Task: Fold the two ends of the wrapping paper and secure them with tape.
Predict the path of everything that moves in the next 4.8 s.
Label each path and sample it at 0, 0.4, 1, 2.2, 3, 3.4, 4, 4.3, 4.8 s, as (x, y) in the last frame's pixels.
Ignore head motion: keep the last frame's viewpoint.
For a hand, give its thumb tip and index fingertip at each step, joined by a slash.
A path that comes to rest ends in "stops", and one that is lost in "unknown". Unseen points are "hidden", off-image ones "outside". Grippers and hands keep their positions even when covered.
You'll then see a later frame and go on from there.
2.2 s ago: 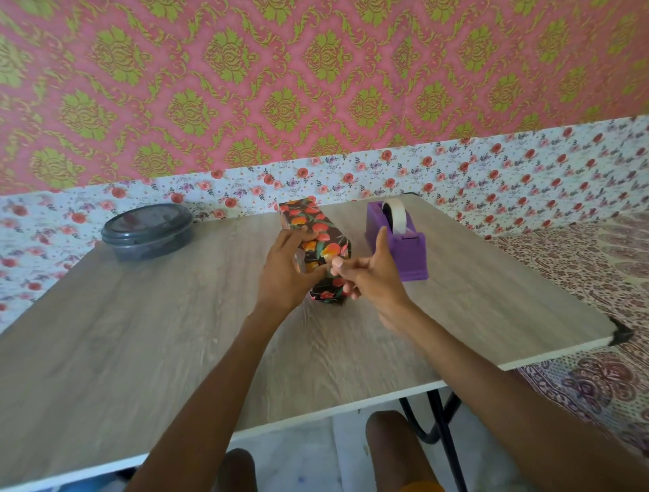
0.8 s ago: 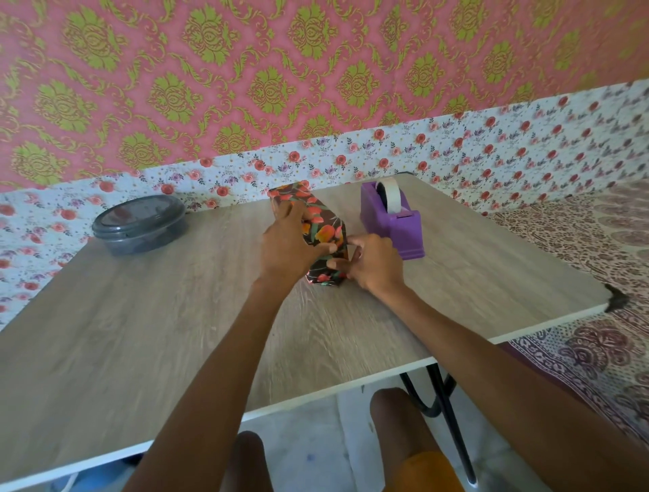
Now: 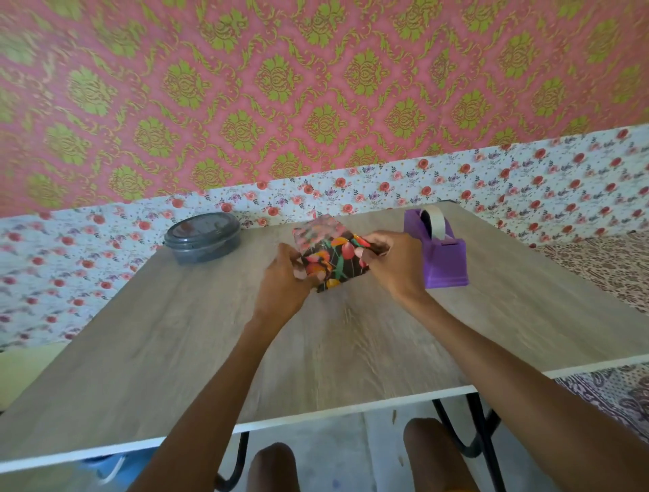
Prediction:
box wrapped in dark floral paper: (333, 255) (325, 256) (321, 261) (323, 261) (322, 261) (323, 261) (327, 260) (353, 254) (364, 251)
left hand: (321, 269)/(300, 260) (325, 273)/(308, 253) (314, 272)/(311, 255) (308, 275)/(316, 269) (308, 272)/(310, 264) (311, 266)/(312, 257) (333, 276)/(320, 252) (358, 270)/(347, 248) (367, 258)/(358, 247)
right hand: (356, 250)/(358, 246) (340, 239)/(332, 229) (331, 270)/(332, 256) (347, 264)/(343, 267) (351, 262)/(344, 265) (346, 270)/(340, 271) (337, 277)/(354, 249) (366, 258)/(378, 242) (373, 264)/(390, 239)

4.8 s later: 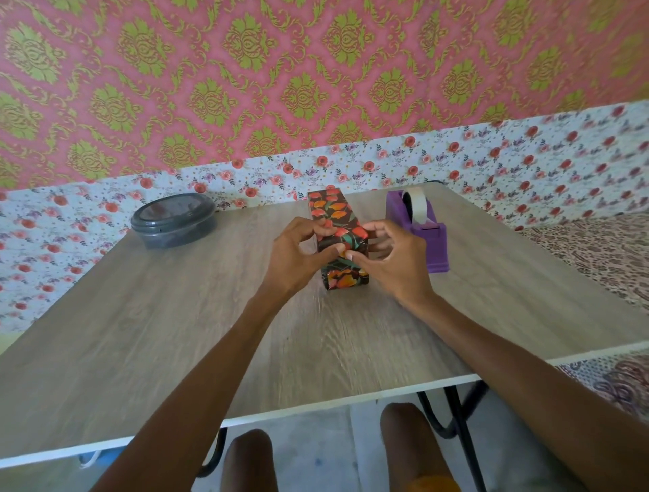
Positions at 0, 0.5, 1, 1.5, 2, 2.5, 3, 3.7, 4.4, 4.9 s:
box wrapped in dark floral paper: (338, 236) (339, 237) (354, 231) stops
left hand: (340, 245)/(332, 232) (344, 253)/(332, 232) (363, 252)/(353, 229) stops
right hand: (347, 251)/(367, 223) (358, 269)/(370, 222) (436, 218)/(443, 228) (428, 222)/(432, 215) (433, 220)/(432, 218) (429, 213)/(427, 220) (429, 190)/(427, 219) (438, 229)/(428, 236) (428, 243)/(423, 242) (432, 238)/(425, 240)

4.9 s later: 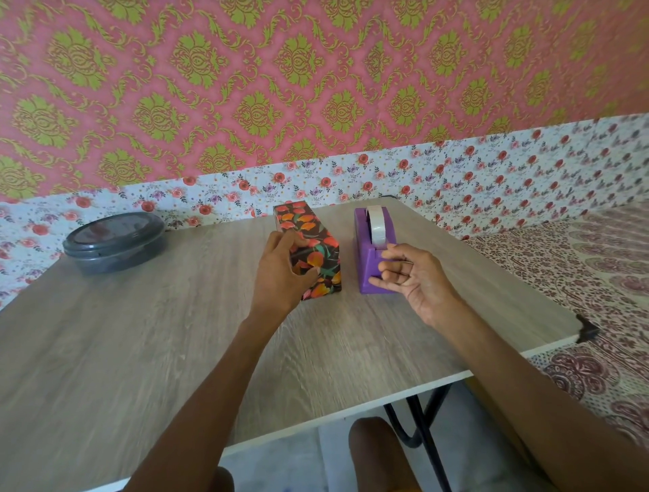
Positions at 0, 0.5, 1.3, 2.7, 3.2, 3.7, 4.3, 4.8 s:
piece of clear tape: (382, 250) (379, 257) (351, 262) (338, 266) stops
right hand: (385, 251)/(379, 254) (382, 254)/(386, 260) (350, 275)/(350, 273) (346, 270)/(340, 265) (344, 274)/(338, 258) (339, 275)/(331, 260) (338, 268)/(336, 269) (341, 278)/(338, 262)

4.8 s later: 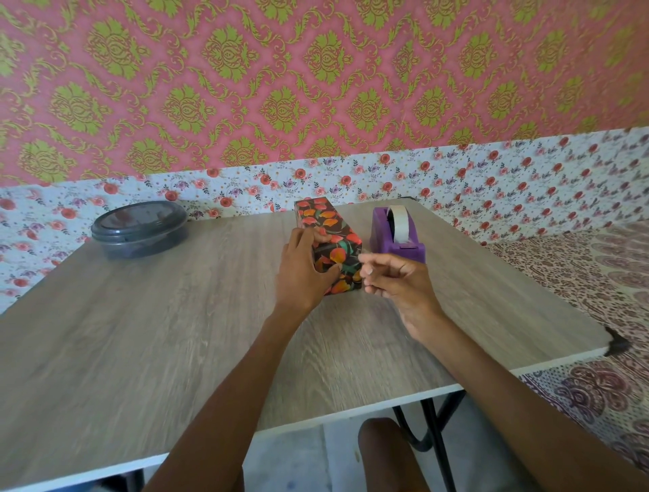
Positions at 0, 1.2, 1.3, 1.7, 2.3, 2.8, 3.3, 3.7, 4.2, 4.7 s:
piece of clear tape: (361, 262) (355, 264) (355, 263) (354, 263) (352, 273) (348, 274) (344, 270) (340, 269) (340, 268) hidden
right hand: (364, 276)/(362, 260) (356, 274)/(354, 255) (356, 273)/(353, 255) (353, 276)/(353, 259) (343, 281)/(361, 247) (338, 281)/(357, 251) (343, 269)/(381, 212) (338, 269)/(380, 211) (338, 269)/(380, 215) (342, 272)/(373, 235)

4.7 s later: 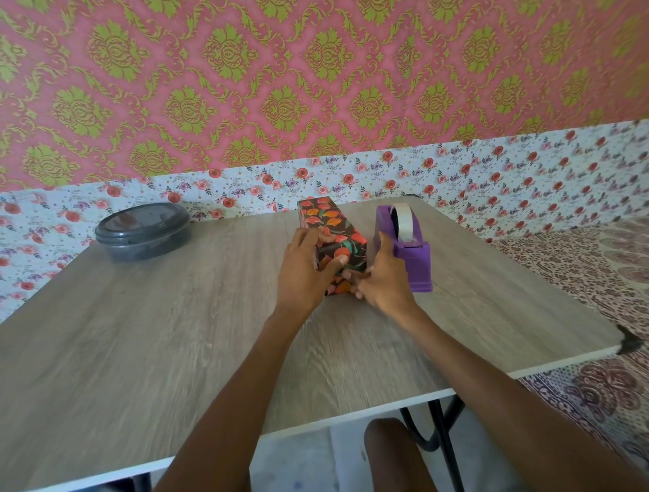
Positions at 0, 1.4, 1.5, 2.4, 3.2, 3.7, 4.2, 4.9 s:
box wrapped in dark floral paper: (334, 242) (344, 244) (349, 243) (376, 225) stops
left hand: (346, 254)/(332, 241) (344, 264)/(328, 240) (347, 265)/(330, 240) (341, 236)/(332, 226) (401, 254)/(395, 247) (406, 256)/(396, 248) (405, 254)/(395, 250) (418, 245)/(416, 232)
right hand: (346, 272)/(377, 233) (391, 264)/(394, 256) (411, 254)/(398, 251) (435, 236)/(433, 235) (419, 231)/(425, 233) (411, 242)/(416, 241) (424, 254)/(413, 245) (423, 238)/(413, 240)

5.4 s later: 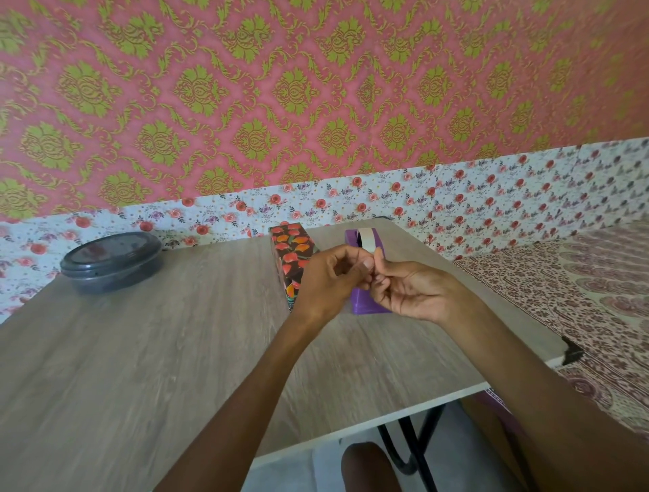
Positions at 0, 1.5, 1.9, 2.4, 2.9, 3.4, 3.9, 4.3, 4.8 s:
left hand: (368, 262)/(371, 263) (364, 272)/(365, 272) (356, 264)/(362, 261) (335, 267)/(352, 277) (370, 279)/(363, 284) (337, 276)/(352, 269) (333, 273)/(336, 274) (206, 280)/(207, 279) outside
right hand: (369, 255)/(358, 260) (372, 277)/(367, 284) (366, 260)/(361, 266) (386, 247)/(380, 258) (393, 251)/(389, 263) (379, 260)/(381, 261) (380, 253)/(377, 255) (234, 277)/(227, 284) outside

